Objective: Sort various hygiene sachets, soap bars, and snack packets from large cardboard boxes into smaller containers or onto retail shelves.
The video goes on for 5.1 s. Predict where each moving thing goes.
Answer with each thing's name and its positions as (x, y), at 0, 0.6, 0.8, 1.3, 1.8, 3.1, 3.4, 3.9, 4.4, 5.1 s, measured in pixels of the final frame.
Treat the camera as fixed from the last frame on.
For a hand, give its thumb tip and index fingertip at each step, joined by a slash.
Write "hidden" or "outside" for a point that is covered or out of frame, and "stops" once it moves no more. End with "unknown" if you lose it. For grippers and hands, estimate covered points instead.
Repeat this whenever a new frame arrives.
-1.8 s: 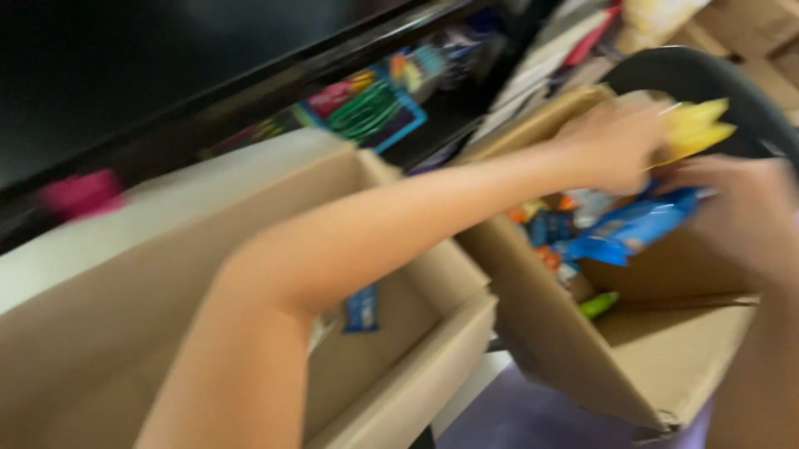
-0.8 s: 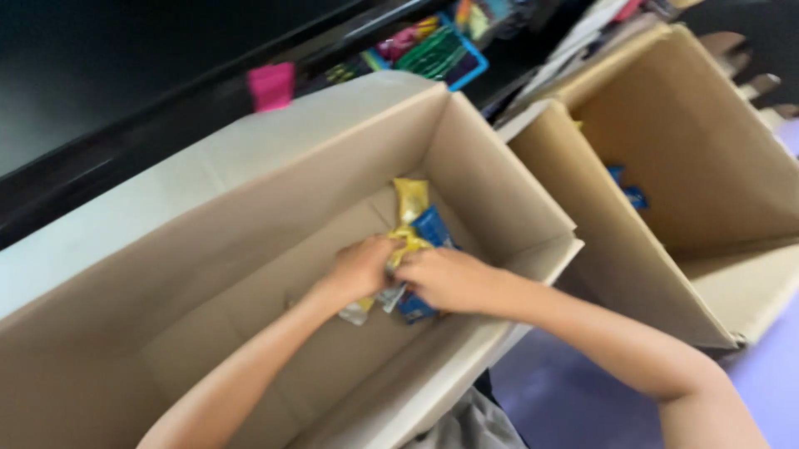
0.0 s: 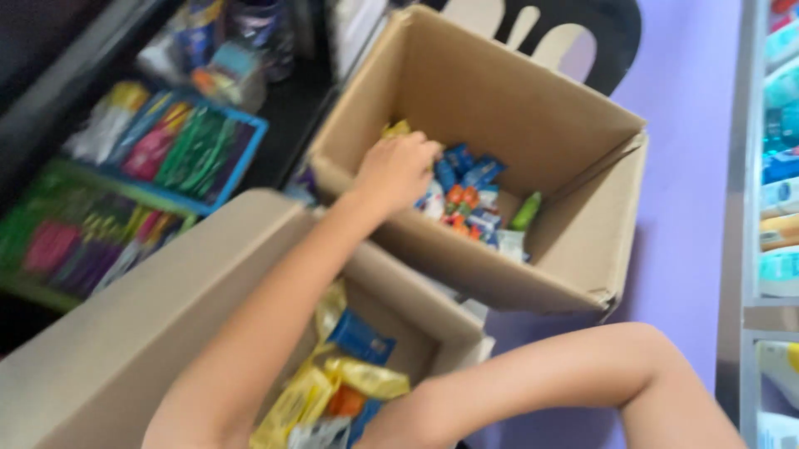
bunch of orange and white packets: hidden (450, 206) (453, 222) (455, 234) (451, 232) (467, 173) (349, 341) (291, 302) stops
bunch of blue packets: (468, 168) (468, 168) (468, 168) (468, 168) (468, 168) (468, 168) (468, 168) (468, 168) (468, 168) (458, 183)
left hand: (428, 172)/(432, 163) (438, 202)/(438, 180) (443, 235)/(444, 203) (446, 240)/(440, 194) (451, 228)/(448, 210) (395, 186)/(400, 164) (326, 362)/(315, 337) (353, 262)/(355, 246) (453, 172)/(459, 159) (450, 178)/(457, 169)
right hand: outside (461, 221)/(458, 175) (447, 245)/(448, 187) (452, 256)/(455, 194) (448, 248)/(452, 197) (433, 192)/(421, 163) (352, 363)/(325, 348) (396, 210)/(380, 190) (484, 196)/(490, 159) (461, 214)/(467, 168)

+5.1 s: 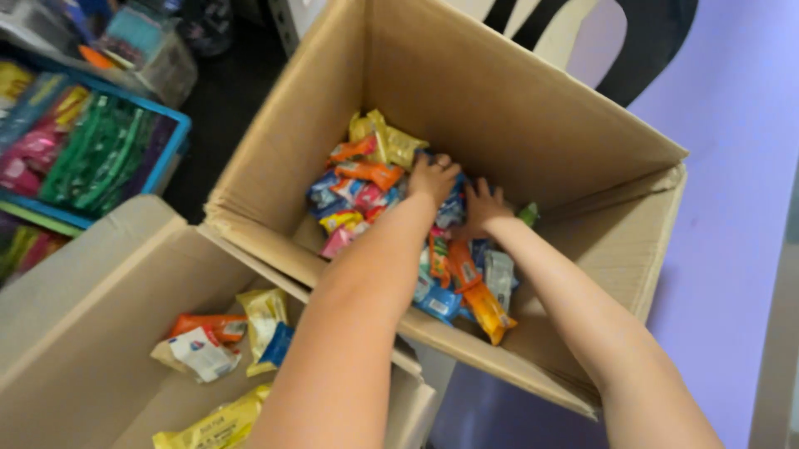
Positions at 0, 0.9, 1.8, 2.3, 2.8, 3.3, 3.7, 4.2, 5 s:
bunch of blue packets: (452, 200) (443, 197) (437, 201) (434, 199) (442, 203) (432, 205) (607, 403) outside outside
left hand: (444, 186)/(455, 174) (438, 218)/(445, 169) (438, 215)/(424, 164) (440, 208)/(440, 191) (437, 204)/(442, 194) (450, 183)/(465, 160) (523, 353)/(550, 309) outside (393, 257)/(402, 231)
right hand: (449, 238)/(467, 179) (436, 234)/(467, 188) (434, 238)/(449, 178) (431, 236)/(443, 175) (427, 249)/(430, 216) (427, 245)/(432, 200) (424, 358)/(506, 281) outside (512, 235)/(529, 213)

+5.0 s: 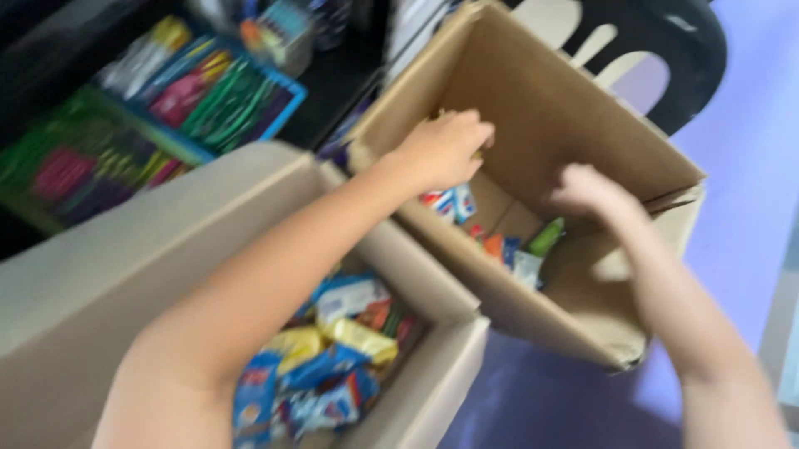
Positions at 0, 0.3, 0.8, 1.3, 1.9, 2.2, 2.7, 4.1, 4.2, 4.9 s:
bunch of white-blue and pink soap packets: hidden hidden hidden (428, 211) (448, 201) (449, 202) (451, 203) (503, 72) (525, 45) (281, 306)
bunch of light blue and yellow packets: hidden (440, 242) (440, 242) (444, 238) (445, 235) (449, 238) (449, 238) (517, 148) (533, 135) (324, 335)
left hand: (474, 165)/(480, 148) (462, 175)/(474, 157) (442, 195)/(445, 181) (435, 201)/(432, 199) (437, 201)/(438, 197) (436, 204)/(437, 199) (440, 204)/(442, 199) (502, 103)/(508, 4) (521, 93)/outside (261, 338)/(268, 281)
right hand: (545, 201)/(559, 187) (485, 228)/(493, 210) (473, 265)/(465, 210) (458, 267)/(452, 216) (457, 260)/(445, 220) (461, 264)/(444, 225) (466, 267)/(440, 230) (533, 166)/(509, 125) (553, 157)/(533, 107) (343, 334)/(324, 297)

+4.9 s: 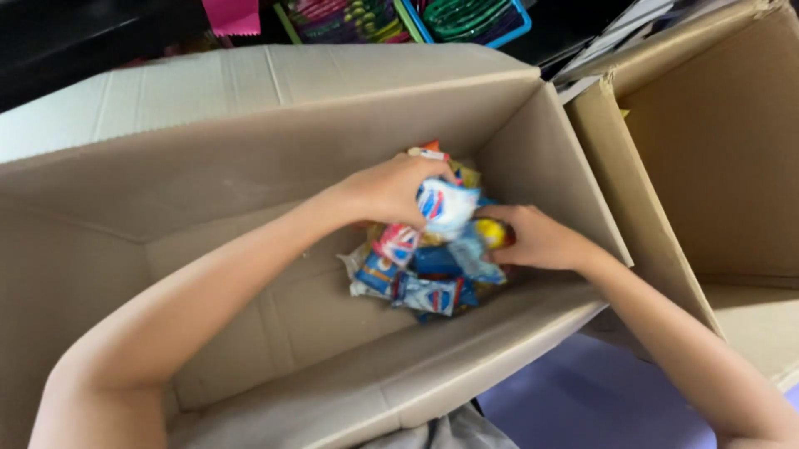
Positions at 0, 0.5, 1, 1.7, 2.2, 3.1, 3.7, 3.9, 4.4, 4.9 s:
bunch of white-blue and pink soap packets: (427, 218) (373, 233) stops
bunch of light blue and yellow packets: (481, 247) (448, 236) stops
bunch of pink, white, orange and blue packets: hidden hidden (560, 247) (564, 239) (563, 239) (631, 184) (782, 123) (638, 163) (384, 240) (388, 288)
left hand: (429, 227)/(451, 182) (600, 162)/(617, 142) (593, 183)/(609, 172) (527, 239)/(553, 225) (529, 241)/(513, 241) (598, 191)/(620, 176) (745, 144)/outside (628, 179)/(666, 99) (350, 244)/(404, 197) (597, 128)/(618, 113)
right hand: (486, 258)/(473, 223) (663, 140)/(658, 116) (609, 246)/(618, 216) (571, 260)/(585, 218) (567, 262)/(574, 222) (649, 213)/(646, 173) (720, 171)/(772, 97) (626, 194)/(649, 125) (430, 294)/(395, 220) (625, 146)/(616, 124)

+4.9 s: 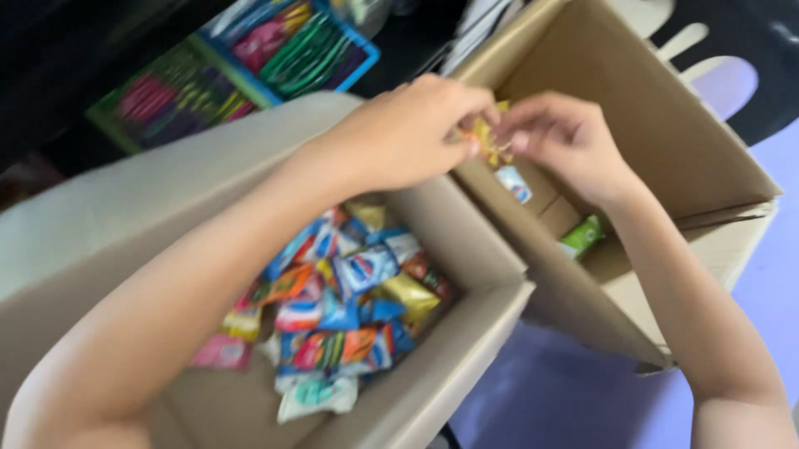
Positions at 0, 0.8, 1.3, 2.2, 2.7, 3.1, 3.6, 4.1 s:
bunch of white, yellow and blue Safeguard soap packets: hidden (458, 204) (456, 204) (461, 224) (463, 224) (457, 231) (489, 175) (589, 61)
left hand: (471, 146)/(488, 126) (469, 173)/(472, 165) (457, 183)/(458, 174) (453, 224)/(454, 226) (446, 201)/(455, 204) (436, 202)/(442, 200) (488, 162)/(494, 151) (578, 65)/outside
right hand: (511, 148)/(498, 128) (487, 223)/(486, 188) (499, 246)/(473, 197) (479, 213)/(478, 203) (479, 223)/(475, 198) (481, 244)/(473, 220) (519, 203)/(504, 190) (590, 138)/(571, 71)

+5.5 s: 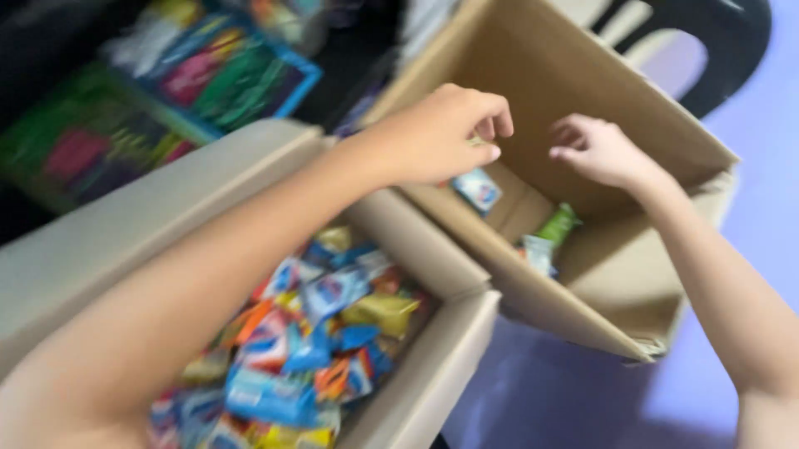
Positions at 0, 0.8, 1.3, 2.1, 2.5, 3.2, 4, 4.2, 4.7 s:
pair of blue and white soap packets: (477, 190) (477, 190) (477, 190) (458, 197) (463, 199) (469, 207) (508, 161) (515, 120) (286, 349)
green tube: (557, 226) (557, 226) (551, 214) (523, 204) (490, 260) (486, 264) (498, 198) (515, 188) (400, 351)
orange-yellow packet: (524, 279) (524, 279) (524, 279) (524, 279) (522, 259) (531, 254) (534, 223) (531, 243) outside
left hand: (489, 156)/(498, 139) (532, 276)/(513, 234) (490, 290)/(485, 281) (475, 221)/(477, 212) (458, 211)/(465, 204) (461, 219)/(466, 203) (496, 170)/(504, 149) (503, 152)/(502, 117) (300, 381)/(304, 315)
right hand: (552, 161)/(555, 143) (540, 255)/(516, 232) (556, 265)/(518, 245) (524, 223)/(525, 220) (499, 284)/(477, 250) (506, 279)/(496, 268) (510, 212)/(483, 187) (519, 210)/(510, 188) (413, 358)/(370, 336)

